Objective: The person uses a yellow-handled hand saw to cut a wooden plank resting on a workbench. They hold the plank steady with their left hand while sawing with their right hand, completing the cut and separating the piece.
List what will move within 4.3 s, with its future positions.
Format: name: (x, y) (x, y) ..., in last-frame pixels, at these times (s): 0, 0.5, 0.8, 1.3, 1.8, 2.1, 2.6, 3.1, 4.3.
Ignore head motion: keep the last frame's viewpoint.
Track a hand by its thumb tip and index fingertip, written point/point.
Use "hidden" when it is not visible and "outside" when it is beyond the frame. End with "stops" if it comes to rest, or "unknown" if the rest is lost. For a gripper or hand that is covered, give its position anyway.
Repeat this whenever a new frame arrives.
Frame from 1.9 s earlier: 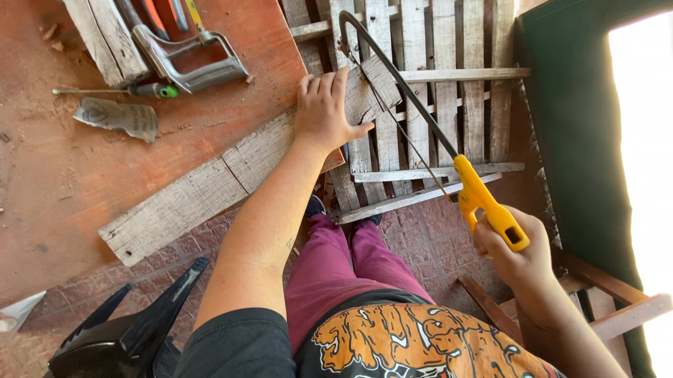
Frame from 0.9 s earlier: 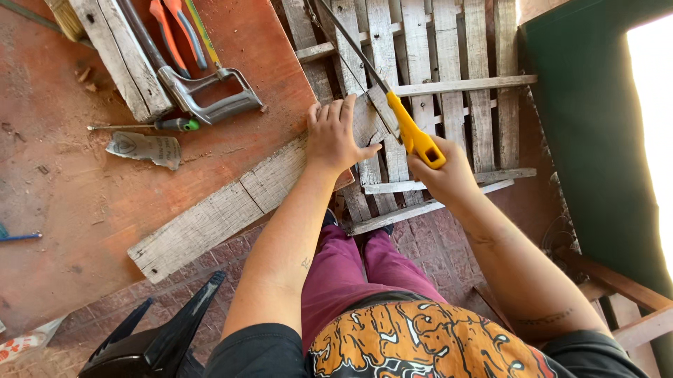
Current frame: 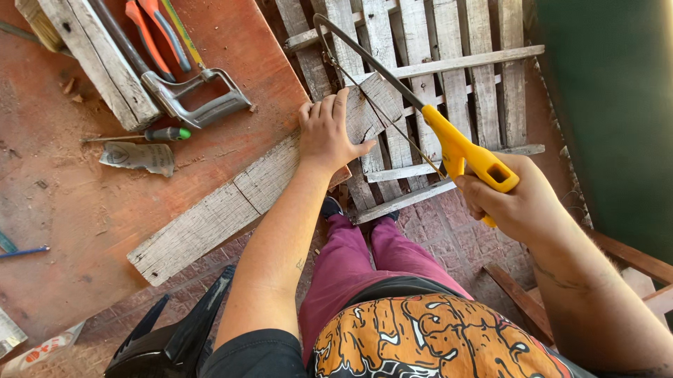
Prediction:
yellow-handled hacksaw: (429, 112) (415, 117) (405, 133) (385, 99) (385, 89) (414, 153) (423, 175) (409, 174) (382, 158)
weathered flat wooden plank: (261, 183) (262, 184) (259, 184) (261, 185) (258, 184) (265, 181) (271, 177) (281, 176) (280, 170)
left hand: (376, 143)/(344, 90) (370, 145)/(346, 90) (374, 147)/(345, 92) (374, 148)/(346, 91) (369, 150)/(347, 93) (377, 147)/(346, 92) (379, 148)/(344, 92) (378, 146)/(342, 90) (360, 155)/(348, 94)
right hand: (460, 183)/(471, 196) (452, 191)/(447, 186) (426, 195)/(429, 194) (407, 158)/(403, 151) (401, 151)/(403, 155) (432, 205)/(441, 215) (434, 217)/(442, 229) (424, 216)/(434, 223) (397, 204)/(402, 190)

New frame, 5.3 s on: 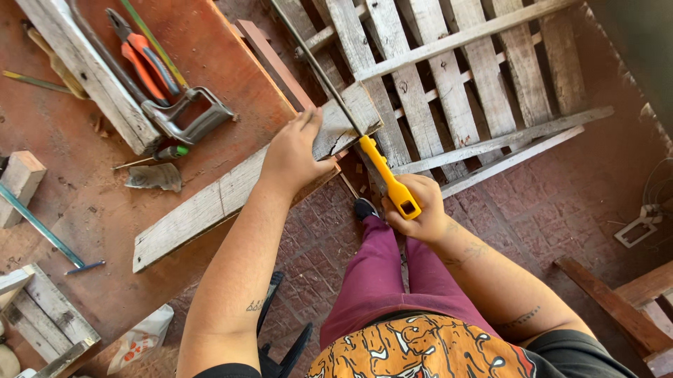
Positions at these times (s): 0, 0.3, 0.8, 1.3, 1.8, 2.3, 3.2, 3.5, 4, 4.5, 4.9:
yellow-handled hacksaw: (367, 144) (355, 117) (346, 96) (362, 102) (383, 137) (384, 149) (377, 148) (392, 172) (409, 196) (415, 197) (374, 111)
weathered flat wooden plank: (246, 183) (242, 185) (218, 180) (224, 186) (232, 183) (239, 181) (245, 174) (244, 174) (248, 172) (250, 170) (247, 175)
left hand: (337, 166)/(320, 112) (334, 146)/(321, 108) (324, 132)/(312, 121) (326, 133)/(309, 128) (320, 118)/(299, 114) (331, 127)/(301, 98) (342, 151)/(306, 97) (344, 148)/(306, 97) stops
right hand: (382, 203)/(390, 201) (372, 186)/(380, 188) (363, 176)/(369, 174) (374, 191)/(379, 193) (394, 213)/(399, 208) (394, 216)/(399, 211) (380, 191)/(383, 195) (389, 206)/(392, 211) (403, 235)/(405, 238) (408, 230)/(412, 233) (382, 172)/(384, 179)

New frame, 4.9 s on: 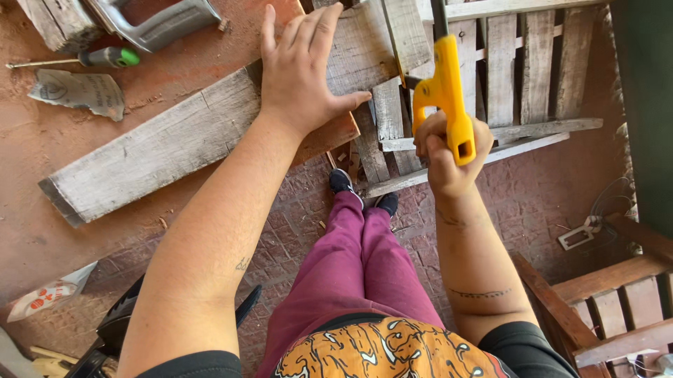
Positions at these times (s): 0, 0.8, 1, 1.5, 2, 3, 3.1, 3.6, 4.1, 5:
yellow-handled hacksaw: (445, 53) (447, 130) (448, 135) (462, 191) (453, 57) (452, 169) (461, 188) (453, 154) (445, 64) (458, 157)
left hand: (378, 99)/(336, 4) (373, 94)/(331, 7) (372, 96)/(332, 5) (373, 96)/(331, 9) (371, 97)/(331, 5) (375, 95)/(334, 6) (373, 95)/(336, 9) (373, 91)/(333, 2) stops
right hand: (431, 141)/(430, 151) (435, 184)/(440, 189) (434, 187)/(440, 194) (449, 225)/(454, 228) (435, 136)/(440, 145) (444, 214)/(450, 219) (448, 225)/(447, 230) (445, 207)/(443, 211) (440, 154)/(434, 163) (449, 203)/(447, 210)

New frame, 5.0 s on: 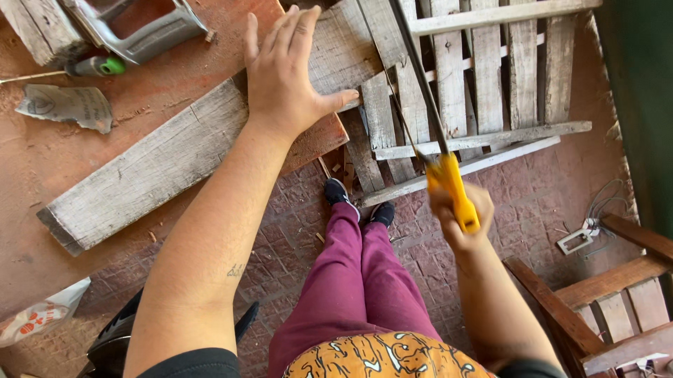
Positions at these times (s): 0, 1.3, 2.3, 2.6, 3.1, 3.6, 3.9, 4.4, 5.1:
yellow-handled hacksaw: (448, 161) (425, 49) (423, 102) (430, 102) (436, 144) (442, 116) (440, 117) (432, 100) (416, 46)
weathered flat wooden plank: (223, 120) (212, 117) (212, 115) (214, 108) (214, 110) (219, 116) (227, 112) (235, 103) (226, 110)
left hand: (363, 95)/(315, 11) (368, 101)/(328, 14) (360, 103)/(331, 11) (357, 101)/(329, 9) (353, 106)/(328, 13) (369, 91)/(323, 4) (375, 92)/outside (371, 92)/outside (376, 90)/outside
right hand: (442, 208)/(440, 215) (425, 150)/(424, 155) (409, 177)/(412, 180) (419, 183)/(419, 179) (419, 202)/(423, 210) (439, 178)/(442, 182) (444, 178)/(444, 183) (440, 164)/(438, 173) (423, 125)/(423, 139)

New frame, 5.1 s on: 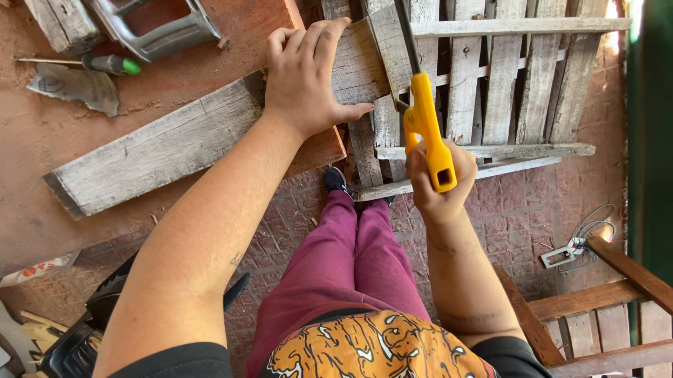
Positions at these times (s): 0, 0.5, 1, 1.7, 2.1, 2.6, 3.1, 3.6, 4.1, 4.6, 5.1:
yellow-handled hacksaw: (420, 82) (422, 88) (434, 108) (448, 171) (458, 150) (483, 188) (497, 199) (500, 229) (506, 243) (507, 265) (538, 217)
weathered flat wooden plank: (231, 118) (226, 118) (228, 116) (240, 120) (242, 121) (228, 136) (226, 165) (230, 165) (232, 173) (225, 180) (229, 170)
left hand: (378, 111)/(343, 20) (375, 111)/(342, 21) (379, 95)/(337, 6) (382, 92)/(340, 9) (382, 83)/(336, 3) (382, 101)/(345, 9) (376, 106)/(373, 71) (382, 108)/(382, 93) (390, 117)/(377, 105) (383, 120)/(371, 111) (372, 102)/(360, 87)
right hand: (416, 157)/(414, 171) (417, 157)/(419, 184) (430, 168)/(430, 187) (446, 215)/(452, 236) (463, 215)/(456, 208) (471, 244)/(466, 248) (478, 279)/(479, 284) (485, 317)/(489, 325) (486, 329)/(486, 343) (493, 352)/(494, 368) (542, 336)/(546, 351)

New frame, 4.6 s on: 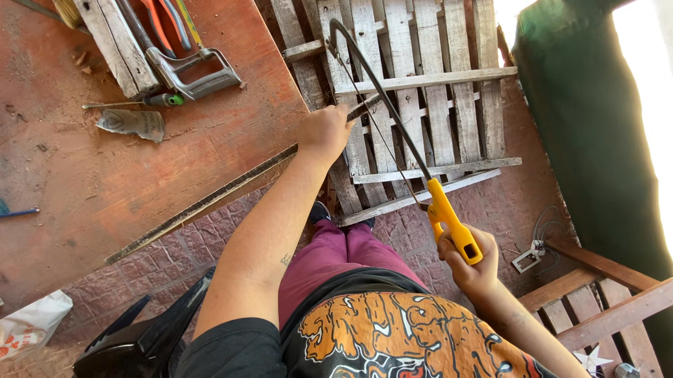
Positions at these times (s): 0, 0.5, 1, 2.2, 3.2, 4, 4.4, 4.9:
yellow-handled hacksaw: (434, 186) (435, 142) (404, 129) (425, 194) (360, 76) (418, 144) (386, 94) (381, 89)
weathered flat wooden plank: (244, 178) (246, 171) (241, 168) (240, 169) (227, 172) (244, 163) (244, 161) (231, 151)
left hand: (350, 128)/(342, 123) (342, 118)/(333, 110) (346, 120)/(338, 114) (350, 120)/(339, 107) (342, 109)/(328, 87) (346, 126)/(341, 115) (352, 134)/(339, 123) (346, 124)/(335, 101)
right hand: (438, 244)/(442, 257) (455, 210)/(459, 219) (419, 194)/(427, 204) (431, 252)/(433, 259) (364, 138)/(372, 147) (421, 208)/(425, 217) (390, 160)/(393, 166) (380, 154)/(380, 153)

